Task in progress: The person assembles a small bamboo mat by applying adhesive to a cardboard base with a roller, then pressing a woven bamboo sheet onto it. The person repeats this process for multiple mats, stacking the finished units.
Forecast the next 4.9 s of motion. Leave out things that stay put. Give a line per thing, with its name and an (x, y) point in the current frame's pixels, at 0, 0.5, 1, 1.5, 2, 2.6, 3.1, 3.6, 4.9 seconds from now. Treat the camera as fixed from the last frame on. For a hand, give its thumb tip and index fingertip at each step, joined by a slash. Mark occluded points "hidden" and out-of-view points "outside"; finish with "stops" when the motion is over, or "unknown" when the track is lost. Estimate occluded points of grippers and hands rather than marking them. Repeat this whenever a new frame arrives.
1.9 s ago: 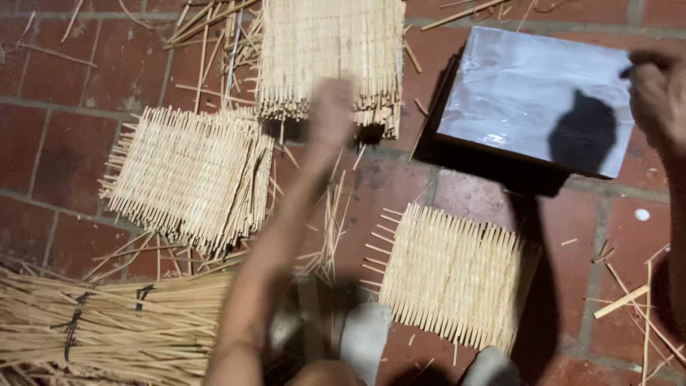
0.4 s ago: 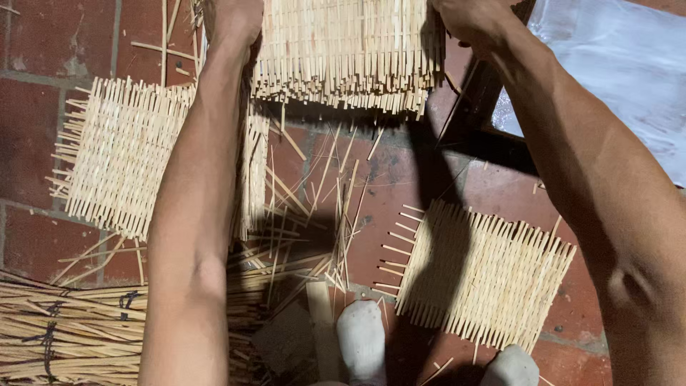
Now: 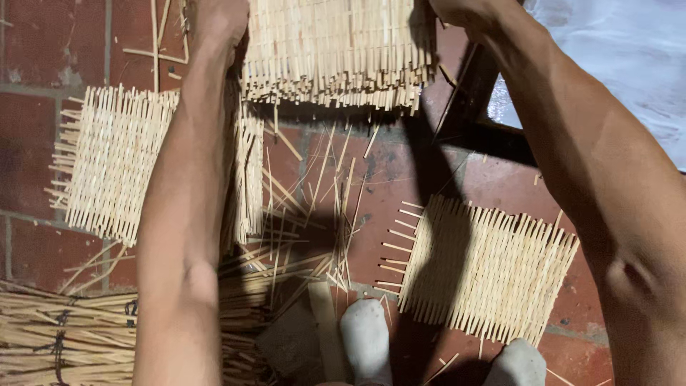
glue-coated cardboard sheet: (611, 70) (611, 70) (611, 70) (611, 70) (611, 70) (611, 70) (611, 70) (611, 70) (611, 112)
cardboard-backed woven bamboo mat: (338, 34) (337, 36) (335, 40) (332, 29) (329, 14) (343, 20) (391, 72) stops
left hand: outside/(246, 3) outside/(241, 11) outside/(239, 5) (229, 15)/outside (222, 13)/outside outside outside outside/(469, 29) unknown
right hand: outside outside/(413, 10) outside/(415, 28) (400, 10)/(419, 35) (394, 25)/(405, 41) outside (685, 58)/(678, 54) outside outside/(661, 147)

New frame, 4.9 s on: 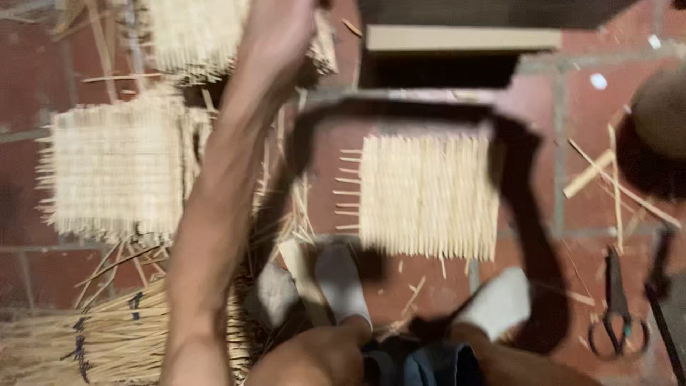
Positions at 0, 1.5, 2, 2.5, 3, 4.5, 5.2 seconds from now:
glue-coated cardboard sheet: (477, 13) (422, 188) (423, 184) (441, 190) (432, 189) hidden hidden
woven bamboo mat with protruding strips: (429, 196) (429, 196) (429, 196) (429, 196) (430, 194) (396, 244) (425, 218)
right hand: (565, 37)/(552, 39) (513, 227)/(507, 184) (515, 222)/(509, 180) (532, 223)/(525, 180) (521, 216)/(517, 181) (545, 291)/(526, 273) (523, 256)/(525, 255)

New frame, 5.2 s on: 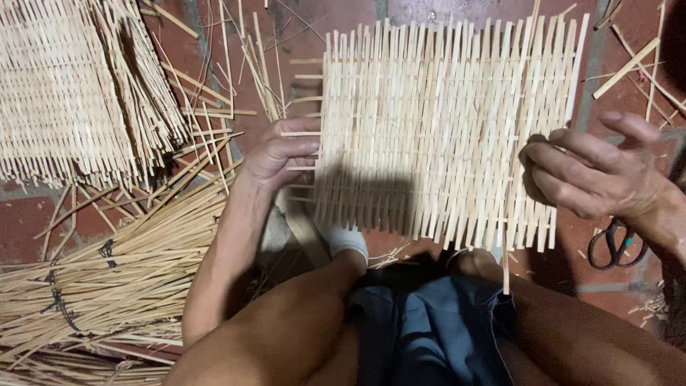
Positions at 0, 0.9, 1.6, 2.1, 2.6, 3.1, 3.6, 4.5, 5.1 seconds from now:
woven bamboo mat with protruding strips: (442, 134) (447, 164) (438, 96) (430, 106) (442, 102) (437, 116) (431, 116) (435, 124) outside
left hand: (314, 146)/(330, 126) (323, 169)/(340, 158) (327, 133)/(333, 117) (337, 133)/(339, 126) (343, 142)/(345, 135) (344, 148)/(348, 145) (339, 145)/(345, 142) (347, 140)/(353, 135) (226, 8)/outside
right hand: (532, 173)/(535, 171) (532, 182)/(532, 188) (522, 122)/(527, 102) (490, 123)/(501, 112) (513, 128)/(522, 115) (510, 132)/(516, 121) (510, 138)/(511, 124) (518, 123)/(521, 112) outside

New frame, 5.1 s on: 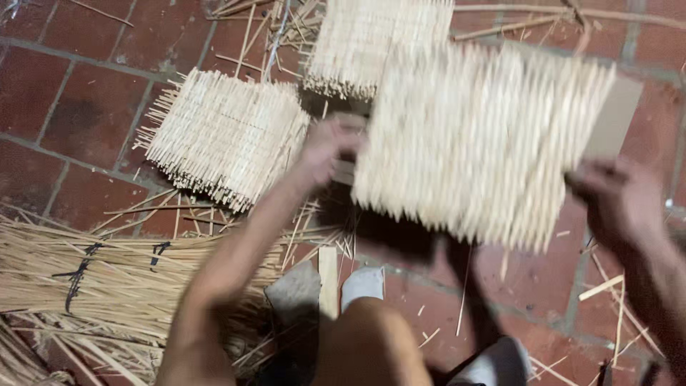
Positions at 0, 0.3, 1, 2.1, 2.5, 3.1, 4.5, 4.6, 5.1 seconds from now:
woven bamboo mat with protruding strips: (477, 145) (391, 2) (390, 47) stops
left hand: (369, 140)/(367, 120) (318, 6)/outside (328, 51)/(318, 27) (322, 54)/(312, 29) (325, 60)/(310, 32) (338, 44)/(347, 49) (400, 74)/(367, 31) (400, 74)/(369, 32) (400, 67)/(371, 31)
right hand: (575, 177)/(578, 176) (499, 6)/(501, 3) (472, 67)/(476, 68) (463, 67)/(462, 63) (462, 68)/(466, 58) (435, 78)/(448, 62) (397, 87)/(435, 68) (407, 73)/(435, 61) (395, 94)/(413, 81)

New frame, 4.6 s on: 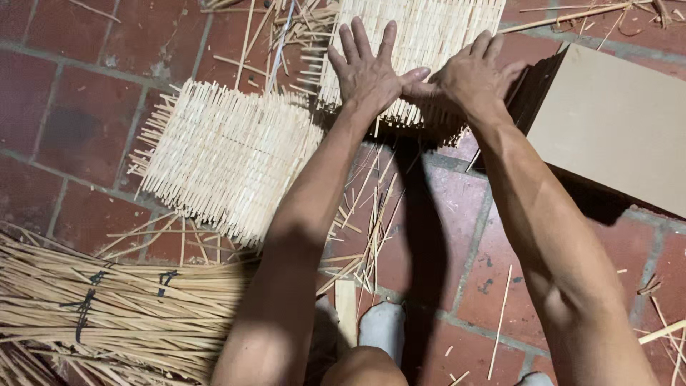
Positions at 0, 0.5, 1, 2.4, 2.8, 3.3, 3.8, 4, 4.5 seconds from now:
woven bamboo sheet: (223, 159) (223, 159) (223, 159) (223, 159) (223, 159) (223, 159) (222, 152) (212, 161) (431, 268)
left hand: (425, 73)/(388, 22) (426, 65)/(392, 20) (422, 65)/(387, 20) (400, 256)/(394, 251) (270, 183)/(271, 183) (172, 145)/(165, 147) (166, 121)/(153, 125) (157, 119)/(149, 117) (305, 231)/(314, 206)
right hand: (433, 72)/(467, 54) (419, 96)/(440, 79) (409, 97)/(467, 50) (579, 354)/(583, 345) unknown

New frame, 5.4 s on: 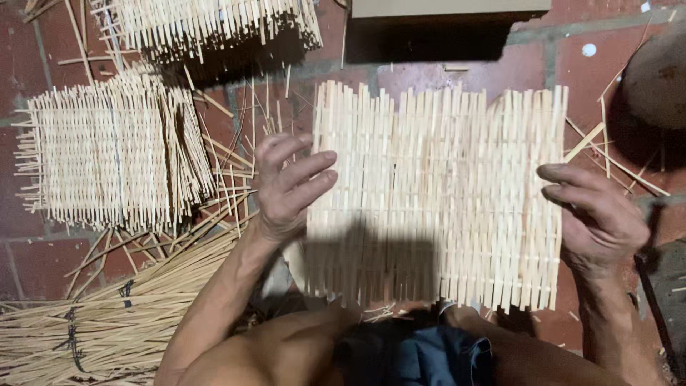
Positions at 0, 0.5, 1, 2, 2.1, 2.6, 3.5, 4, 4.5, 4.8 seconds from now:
woven bamboo sheet: (437, 198) (495, 188) (505, 207) (514, 200) (513, 203) (497, 196) (466, 194) (458, 207) (475, 188) (485, 191)
left hand: (333, 176)/(338, 177) (356, 168)/(359, 164) (385, 172)/(389, 161) (380, 212)/(390, 192) (381, 213)/(393, 192) (368, 181)/(385, 178) (345, 177)/(352, 165) (328, 176)/(336, 161) (332, 185)/(340, 160) (343, 186)/(351, 172)
right hand: (546, 197)/(550, 191) (609, 228)/(640, 223) (634, 244)/(662, 245) (635, 264)/(633, 253) (633, 263)/(630, 251) (613, 250)/(614, 235) (577, 240)/(573, 244) (595, 240)/(595, 229) (590, 239)/(611, 232) (596, 243)/(618, 233)

